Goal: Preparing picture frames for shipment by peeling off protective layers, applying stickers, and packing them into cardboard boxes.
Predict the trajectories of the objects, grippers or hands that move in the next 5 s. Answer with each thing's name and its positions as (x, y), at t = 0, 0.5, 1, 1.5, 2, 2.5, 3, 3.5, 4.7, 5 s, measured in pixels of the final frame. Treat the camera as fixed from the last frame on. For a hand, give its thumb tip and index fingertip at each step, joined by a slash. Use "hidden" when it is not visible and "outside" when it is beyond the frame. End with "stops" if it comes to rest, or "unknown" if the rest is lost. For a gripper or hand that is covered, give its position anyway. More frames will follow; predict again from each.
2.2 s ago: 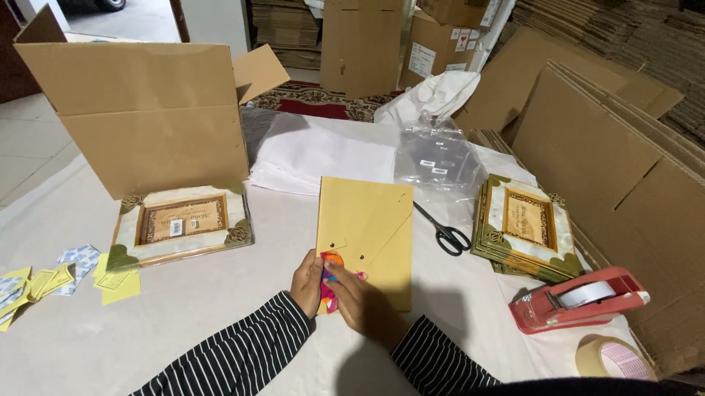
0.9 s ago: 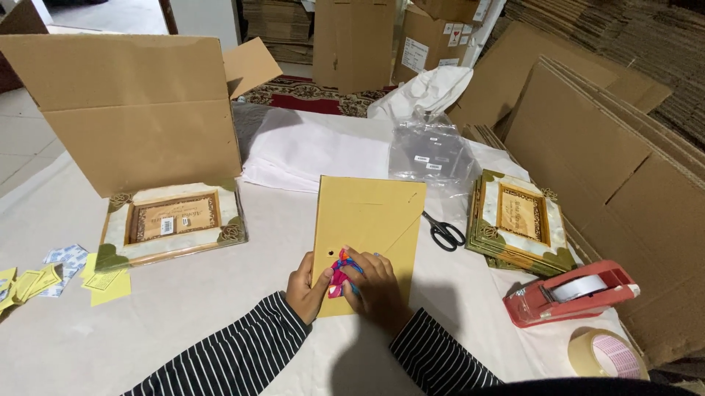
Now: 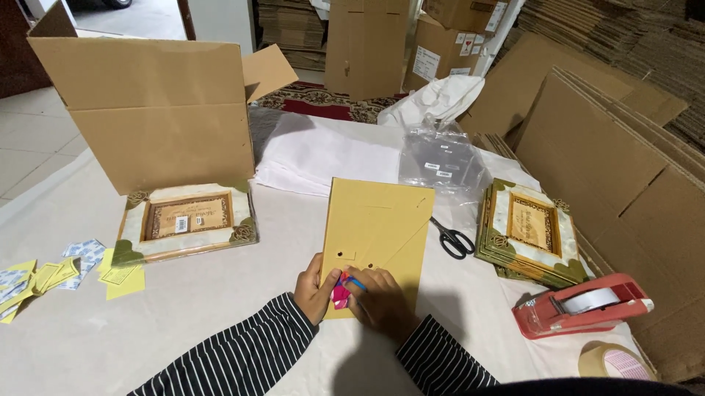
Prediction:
picture frame with yellow cardboard back: (374, 249) (371, 248) (371, 249) (378, 252) (383, 253) (394, 262) (397, 267) (397, 269) (370, 248) (364, 246)
small multicolored cloth: (345, 289) (349, 278) (348, 286) (420, 232) (367, 257) (424, 241) (395, 249) (378, 255) (329, 273) (326, 274)
left hand: (338, 269)/(341, 254) (334, 267)/(339, 252) (333, 267)/(339, 252) (339, 276)/(339, 256) (343, 280)/(341, 261) (347, 296)/(344, 268) (348, 301)/(345, 272) (347, 300)/(344, 272) (329, 264)/(338, 257) (322, 258)/(334, 254)
right hand: (352, 294)/(349, 284) (361, 281)/(353, 271) (357, 289)/(351, 282) (419, 243)/(422, 224) (353, 300)/(364, 249) (398, 275)/(431, 229) (361, 296)/(399, 241) (345, 298)/(379, 243) (319, 324)/(319, 268) (319, 325)/(315, 273)

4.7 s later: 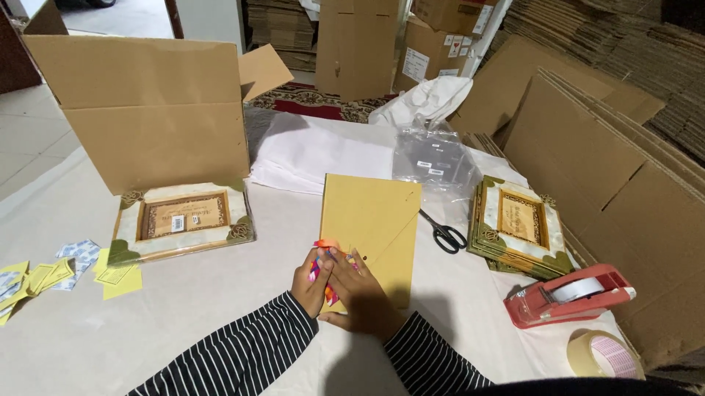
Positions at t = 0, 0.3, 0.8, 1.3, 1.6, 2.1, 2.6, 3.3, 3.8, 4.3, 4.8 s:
picture frame with yellow cardboard back: (368, 243) (362, 241) (335, 239) (335, 239) (334, 238) (348, 231) (360, 237) (369, 265) (366, 283) (384, 237) (346, 246)
small multicolored cloth: (328, 268) (325, 270) (333, 268) (340, 267) (356, 261) (358, 249) (371, 242) (417, 229) (421, 246) (449, 235) (411, 250)
left hand: (329, 260)/(336, 253) (321, 254)/(332, 250) (311, 243)/(303, 263) (316, 252)/(308, 250) (316, 253)/(308, 250) (330, 259)/(321, 239) (334, 268)/(328, 243) (335, 276)/(342, 249) (334, 266)/(345, 264) (314, 244)/(330, 247) (306, 239)/(301, 227)
right hand: (319, 319)/(318, 263) (319, 320)/(315, 268) (326, 304)/(326, 259) (325, 301)/(329, 257) (338, 285)/(352, 249) (343, 278)/(356, 233) (355, 276)/(370, 226) (409, 230)/(421, 200) (409, 232)/(421, 257) (446, 220)/(441, 246) (407, 232)/(413, 254)

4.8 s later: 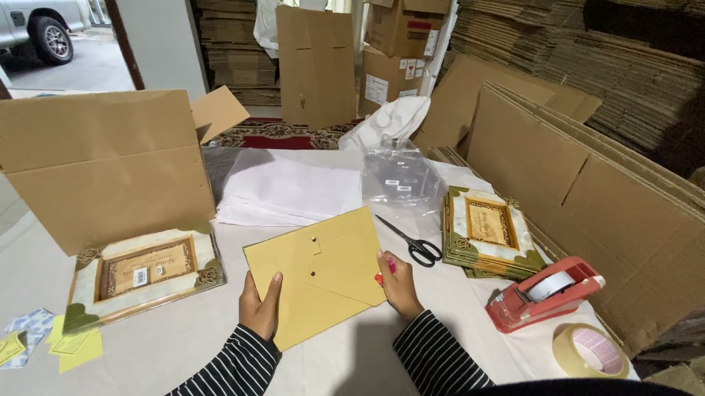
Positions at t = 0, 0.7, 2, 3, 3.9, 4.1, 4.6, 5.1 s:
small multicolored cloth: (387, 271) (385, 272) (323, 301) (364, 264) (328, 274) (338, 260) (362, 250) (328, 281)
left hand: (276, 275)/(271, 263) (268, 273)/(266, 265) (272, 277)/(274, 272) (269, 276)/(275, 274) (269, 277)/(274, 276) (269, 278)/(275, 276) (273, 281)/(278, 285) (275, 283)/(279, 279)
right hand: (380, 253)/(388, 274) (375, 257)/(391, 282) (313, 315)/(312, 282) (378, 262)/(369, 261) (322, 308)/(317, 276) (324, 303)/(329, 262) (355, 271)/(355, 242) (331, 298)/(318, 281)

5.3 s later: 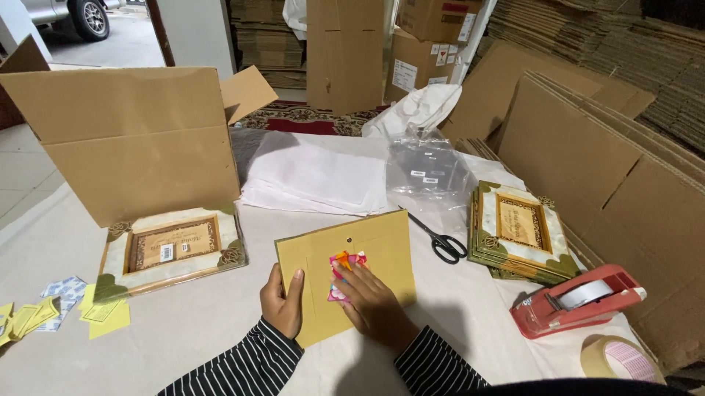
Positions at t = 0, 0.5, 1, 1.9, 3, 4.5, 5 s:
picture frame with yellow cardboard back: (348, 275) (349, 275) (349, 275) (347, 276) (353, 278) (366, 284) (356, 278)
small multicolored cloth: (346, 276) (352, 273) (354, 273) (369, 260) (355, 266) (374, 253) (376, 246)
left hand: (298, 272)/(301, 268) (300, 271)/(302, 267) (300, 272)/(303, 267) (300, 271)/(303, 270) (303, 280)/(306, 269) (322, 303)/(323, 278) (310, 298)/(315, 281)
right hand: (341, 300)/(332, 279) (352, 292)/(342, 271) (359, 288)/(346, 270) (374, 273)/(363, 258) (353, 289)/(347, 264) (373, 253)/(379, 235) (365, 262)/(369, 234)

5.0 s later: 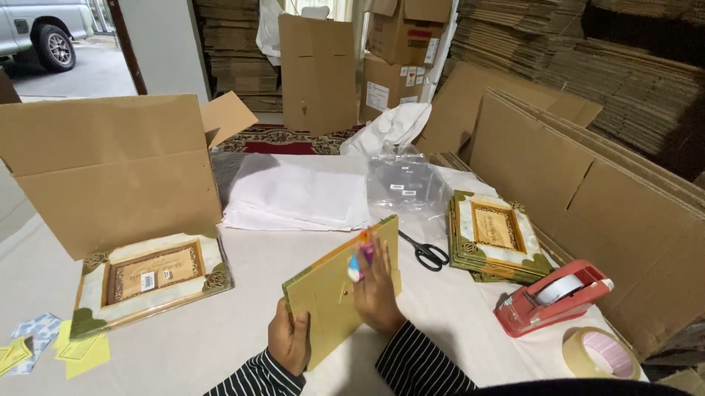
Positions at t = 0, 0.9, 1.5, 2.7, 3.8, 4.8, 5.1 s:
picture frame with yellow cardboard back: (344, 290) (337, 287) (316, 284) (303, 281) (346, 297) (344, 289) (353, 289)
small multicolored cloth: (361, 256) (320, 290) (307, 297) (361, 254) (361, 281) (342, 280) (323, 318)
left hand: (300, 313)/(303, 296) (288, 305)/(294, 289) (253, 283)/(270, 293) (252, 284)/(265, 292) (302, 336)/(305, 308) (294, 311)/(300, 290) (305, 321)/(314, 305)
right hand: (352, 273)/(354, 246) (305, 317)/(318, 307) (314, 310)/(298, 282) (356, 272)/(360, 250) (343, 300)/(362, 267) (331, 306)/(330, 272) (320, 321)/(322, 299)

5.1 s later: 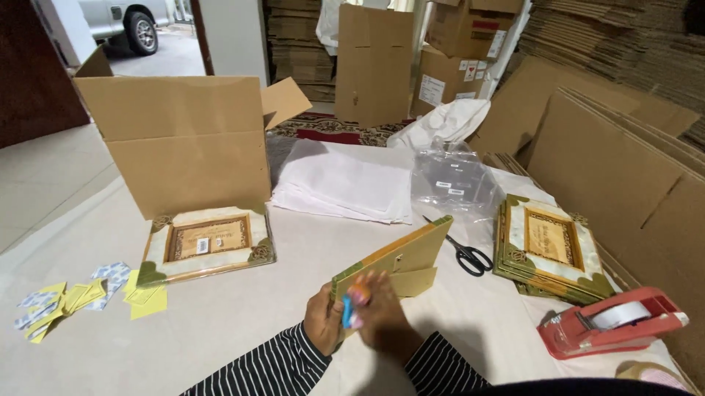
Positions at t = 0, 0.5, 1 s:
picture frame with yellow cardboard back: (389, 277) (378, 270) (364, 270)
small multicolored cloth: (356, 301) (333, 307) (353, 272)
left hand: (339, 300)/(349, 287) (322, 281)/(335, 268) (316, 265)/(319, 267)
right hand: (353, 304)/(357, 283) (336, 319)/(336, 291) (348, 297)/(342, 258)

